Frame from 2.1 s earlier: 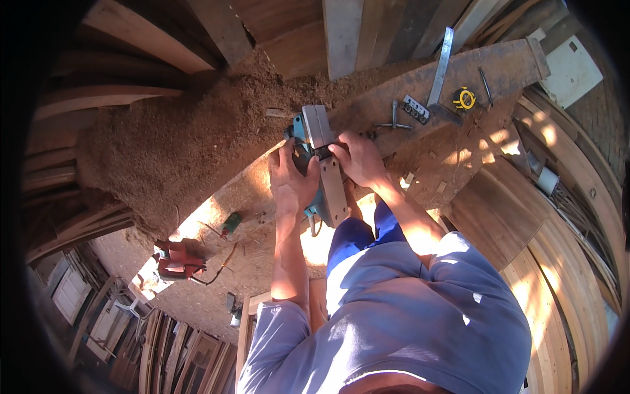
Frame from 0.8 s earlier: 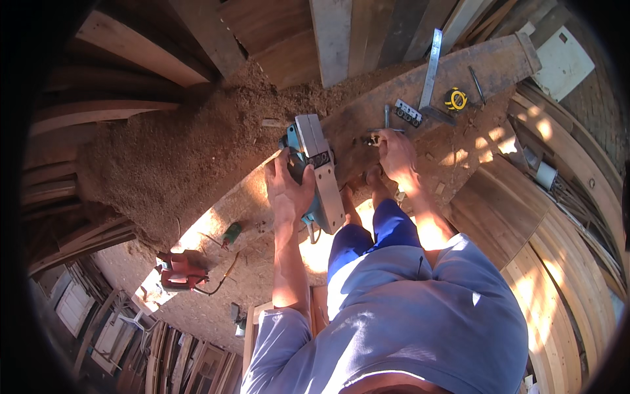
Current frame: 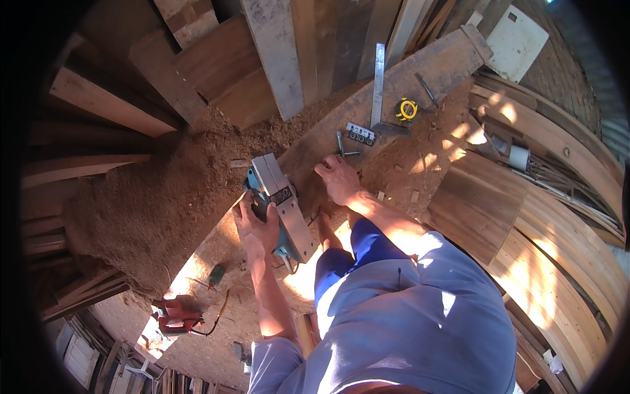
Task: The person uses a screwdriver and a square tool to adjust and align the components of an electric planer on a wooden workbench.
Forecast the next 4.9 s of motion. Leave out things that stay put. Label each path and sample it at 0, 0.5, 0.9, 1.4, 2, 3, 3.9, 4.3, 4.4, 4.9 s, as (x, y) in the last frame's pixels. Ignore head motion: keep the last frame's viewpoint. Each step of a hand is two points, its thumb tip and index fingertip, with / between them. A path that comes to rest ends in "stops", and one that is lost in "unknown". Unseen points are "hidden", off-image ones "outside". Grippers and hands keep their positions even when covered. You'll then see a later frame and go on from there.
bunch of small dark bolts: (324, 164) (362, 134) (391, 112) (421, 90) stops
small thin metal screwdriver: (428, 92) (428, 92) (428, 93) (428, 94) (427, 95) (394, 94) (292, 192) (293, 190) (293, 191) (284, 192)
right hand: (326, 177)/(319, 170) (349, 156)/(344, 147) (419, 94)/(418, 87) (418, 98)/(420, 87) (426, 97)/(427, 89) (387, 98)/(387, 94) (291, 197)/(292, 195) (293, 194)/(295, 191) (291, 195)/(293, 192) (281, 196)/(287, 195)

